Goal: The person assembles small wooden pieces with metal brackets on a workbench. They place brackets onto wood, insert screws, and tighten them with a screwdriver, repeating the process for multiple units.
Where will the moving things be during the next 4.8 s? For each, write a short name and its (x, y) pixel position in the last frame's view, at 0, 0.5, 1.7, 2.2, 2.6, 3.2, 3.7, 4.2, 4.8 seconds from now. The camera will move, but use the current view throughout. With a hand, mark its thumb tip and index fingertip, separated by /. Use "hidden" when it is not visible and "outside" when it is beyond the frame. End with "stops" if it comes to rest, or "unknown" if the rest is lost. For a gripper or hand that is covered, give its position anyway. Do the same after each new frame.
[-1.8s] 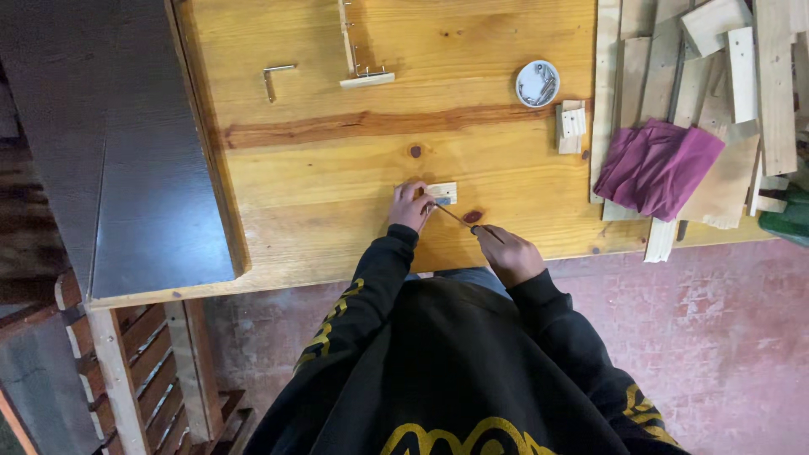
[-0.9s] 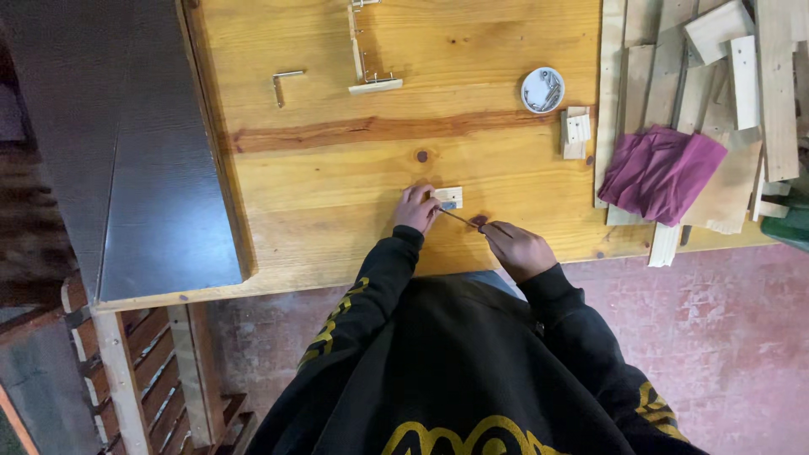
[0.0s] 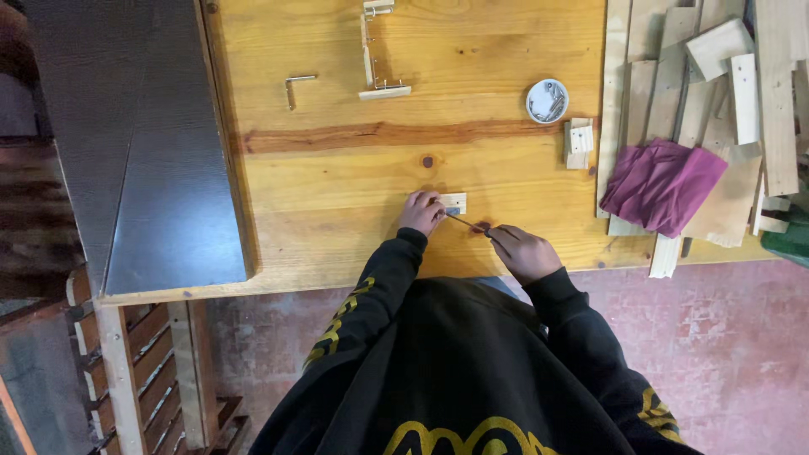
screwdriver with black and green handle: (484, 231) (478, 229) (471, 221) (469, 221) (471, 220) (466, 217) (467, 221) (468, 216) (465, 214)
right hand: (493, 239)/(491, 233) (489, 236)/(480, 229) (478, 234)/(467, 222) (473, 227)/(477, 234) (468, 226)/(482, 227) (465, 225)/(476, 225) (473, 225)/(477, 234) (467, 227)/(475, 228) (475, 217)/(471, 214)

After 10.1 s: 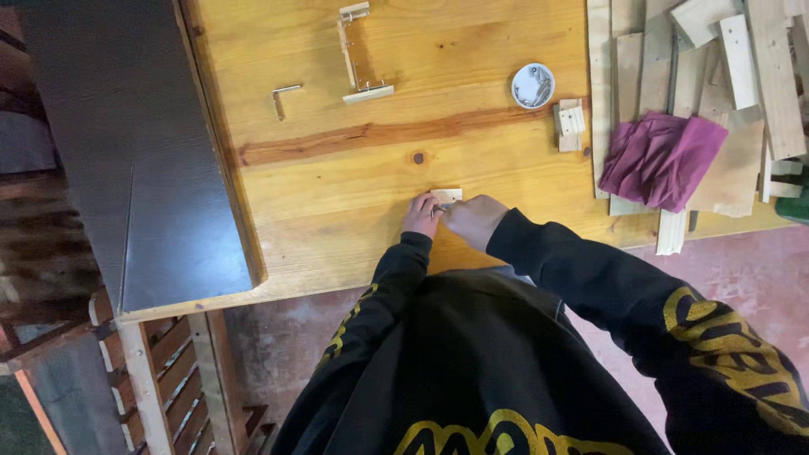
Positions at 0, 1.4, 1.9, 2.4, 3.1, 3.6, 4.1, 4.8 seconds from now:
screwdriver with black and green handle: (450, 211) (519, 197) (513, 202) (519, 204) stops
small wooden block with metal bracket: (446, 196) (443, 200) (443, 210) (444, 214) (431, 230) (431, 234) (405, 237) (402, 238)
small wooden block with drilled holes: (571, 119) (571, 119) (571, 119) (571, 119) (575, 122) (514, 163) (439, 206) (438, 212)
left hand: (449, 207)/(441, 201) (445, 216)/(437, 180) (444, 217)/(432, 192) (447, 206)/(430, 186) (434, 205)/(434, 204) (427, 212)/(433, 206) (398, 209)/(415, 224) (389, 208)/(419, 238)
right hand: (466, 222)/(463, 227) (530, 213)/(539, 208) (505, 227)/(525, 209) (450, 226)/(457, 214) (549, 137)/(591, 115) (513, 178)/(519, 152) (449, 213)/(436, 195) (443, 225)/(434, 194)

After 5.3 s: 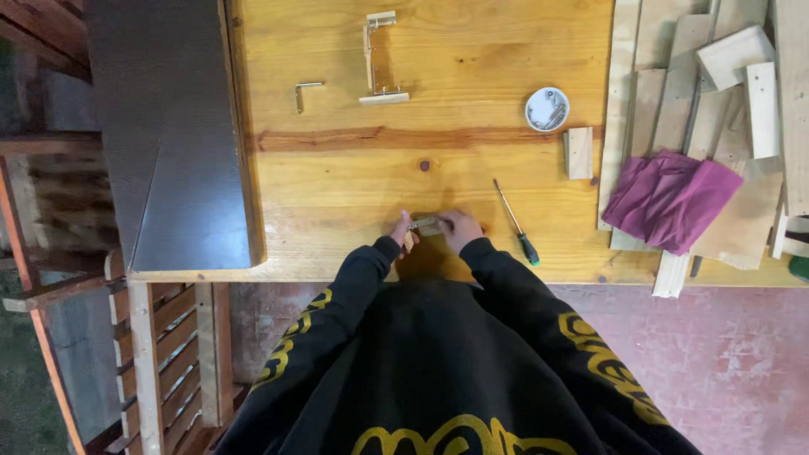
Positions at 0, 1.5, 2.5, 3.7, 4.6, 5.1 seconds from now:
left hand: (408, 202)/(418, 217) (423, 240)/(420, 211) (422, 238)/(422, 211) (441, 273)/(429, 251) (424, 248)/(426, 246) (434, 244)/(430, 226)
right hand: (438, 221)/(437, 215) (436, 221)/(435, 213) (440, 220)/(440, 215) (436, 217)/(438, 214) (430, 216)/(431, 215) (537, 127)/(534, 126)

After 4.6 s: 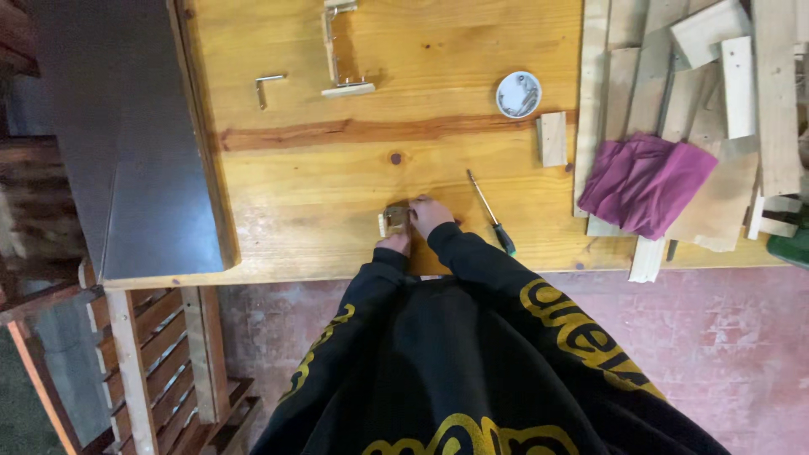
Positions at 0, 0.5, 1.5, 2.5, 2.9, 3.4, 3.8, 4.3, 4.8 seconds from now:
left hand: (404, 244)/(407, 241) (415, 239)/(411, 221) (415, 237)/(410, 225) (423, 236)/(414, 217) (412, 241)/(409, 225) (407, 245)/(404, 222) (407, 238)/(409, 230) (415, 245)/(408, 240) (413, 231)/(408, 213)
right hand: (410, 211)/(411, 210) (514, 115)/(511, 115) (531, 93)/(523, 92) (456, 180)/(452, 177) (410, 210)/(410, 207) (409, 210)/(408, 210) (416, 215)/(410, 211) (409, 211)/(410, 212) (407, 209)/(408, 208)

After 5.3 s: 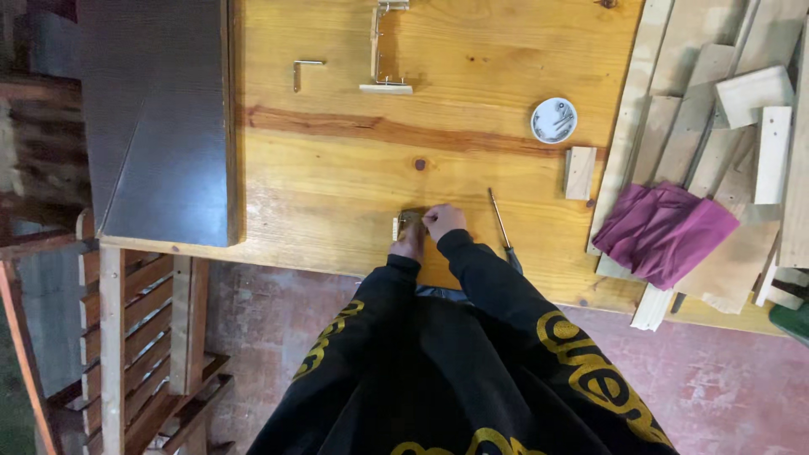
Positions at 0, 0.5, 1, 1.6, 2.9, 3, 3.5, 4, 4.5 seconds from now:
screwdriver with black and green handle: (504, 234) (504, 234) (504, 234) (497, 232) (450, 241) (449, 240) (439, 240) (430, 230) (424, 226)
small wooden block with metal bracket: (396, 229) (402, 226) (401, 226) (397, 219) (398, 218) (398, 217) stops
left hand: (425, 229)/(417, 223) (432, 220)/(422, 210) (434, 223)/(431, 214) (433, 217)/(432, 214) (429, 218)/(426, 216) (428, 219)/(427, 216) (429, 219)/(427, 218) (432, 217)/(427, 223) (431, 215)/(429, 214)
right hand: (421, 217)/(423, 216) (429, 221)/(430, 219) (429, 218)/(438, 213) (496, 244)/(506, 240) (472, 253)/(462, 245) (472, 255)/(462, 247) (463, 247)/(453, 242) (443, 239)/(439, 239) (448, 241)/(429, 225)

